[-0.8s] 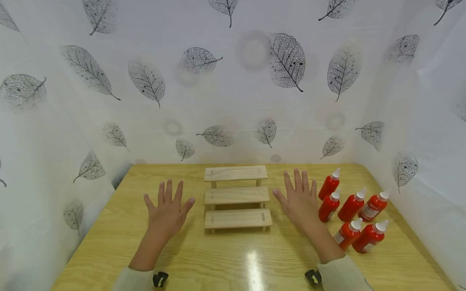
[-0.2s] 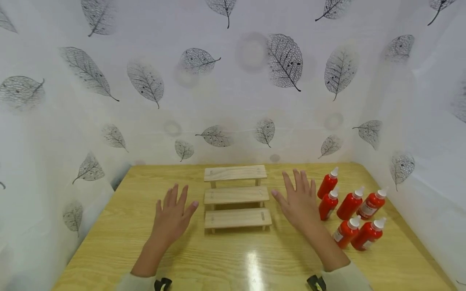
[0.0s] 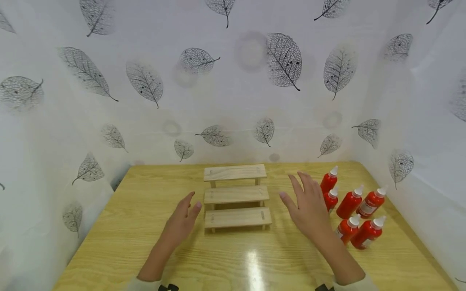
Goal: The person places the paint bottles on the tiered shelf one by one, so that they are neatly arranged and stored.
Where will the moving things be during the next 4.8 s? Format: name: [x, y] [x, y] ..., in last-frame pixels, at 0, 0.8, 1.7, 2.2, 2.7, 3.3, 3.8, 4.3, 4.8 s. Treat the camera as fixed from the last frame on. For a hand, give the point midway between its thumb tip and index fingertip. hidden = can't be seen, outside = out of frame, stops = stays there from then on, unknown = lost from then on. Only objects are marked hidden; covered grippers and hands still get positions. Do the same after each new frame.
red paint bottle with white nozzle: [347, 230] [347, 230] [341, 232] [327, 220] [280, 187] [240, 162] [231, 160] stops
left hand: [196, 198] [211, 218] stops
right hand: [285, 184] [350, 206] [347, 221] [333, 207] [285, 173] [238, 147] [228, 143] [237, 146] [292, 172]

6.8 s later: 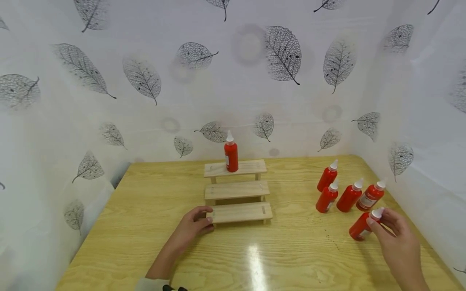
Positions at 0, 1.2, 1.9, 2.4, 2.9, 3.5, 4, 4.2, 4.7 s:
red paint bottle with white nozzle: [365, 225] [298, 184] [258, 157] [253, 154] stops
right hand: [373, 214] [306, 169] [260, 141] [252, 137] [261, 137] [312, 159] [339, 180] [337, 188] [334, 190]

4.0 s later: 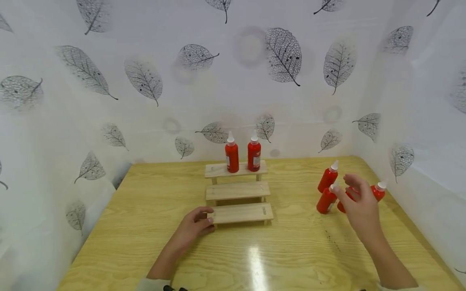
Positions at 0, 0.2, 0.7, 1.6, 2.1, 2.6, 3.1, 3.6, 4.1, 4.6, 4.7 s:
red paint bottle with white nozzle: [326, 200] [326, 200] [326, 200] [320, 197] [293, 185] [258, 181] [235, 181] stops
right hand: [340, 181] [338, 188] [334, 190] [327, 186] [299, 175] [261, 170] [234, 170] [230, 170] [240, 171] [314, 175] [330, 176]

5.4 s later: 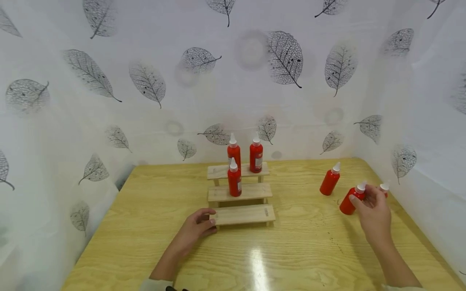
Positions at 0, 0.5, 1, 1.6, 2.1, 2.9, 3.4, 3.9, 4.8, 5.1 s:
red paint bottle with white nozzle: [352, 200] [349, 202] [312, 187] [264, 180] [258, 179] stops
red paint bottle with white nozzle: [330, 181] [330, 181] [330, 181] [330, 181] [330, 181] [330, 181] [330, 181] [330, 181] [302, 185] [282, 195]
right hand: [360, 189] [355, 189] [315, 176] [265, 169] [257, 169] [312, 163] [340, 166] [336, 170] [307, 175] [284, 187]

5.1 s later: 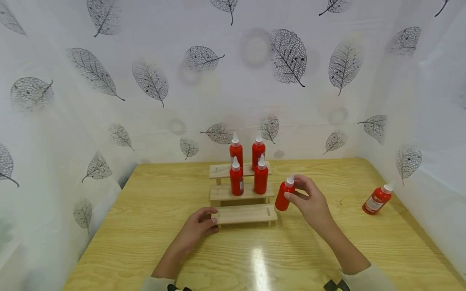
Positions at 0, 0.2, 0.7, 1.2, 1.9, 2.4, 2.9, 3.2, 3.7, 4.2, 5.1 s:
red paint bottle with white nozzle: [285, 195] [270, 201] [241, 203] stops
red paint bottle with white nozzle: [377, 200] [377, 200] [377, 200] [377, 200] [377, 200] [377, 200] [377, 200] [377, 200] [378, 200] [376, 200] [327, 191]
right hand: [286, 186] [270, 192] [240, 195] [237, 198] [272, 190] [329, 180] [383, 180] [389, 185] [383, 192] [382, 189] [332, 182]

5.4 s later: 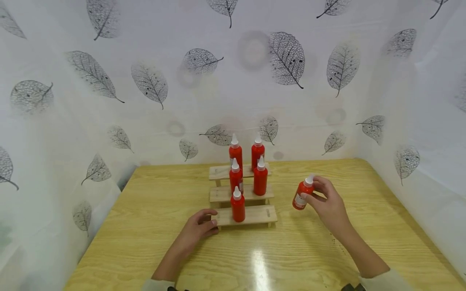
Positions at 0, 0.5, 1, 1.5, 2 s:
red paint bottle with white nozzle: [303, 194] [274, 202] [265, 203] stops
right hand: [306, 187] [275, 194] [265, 196] [262, 196] [273, 187]

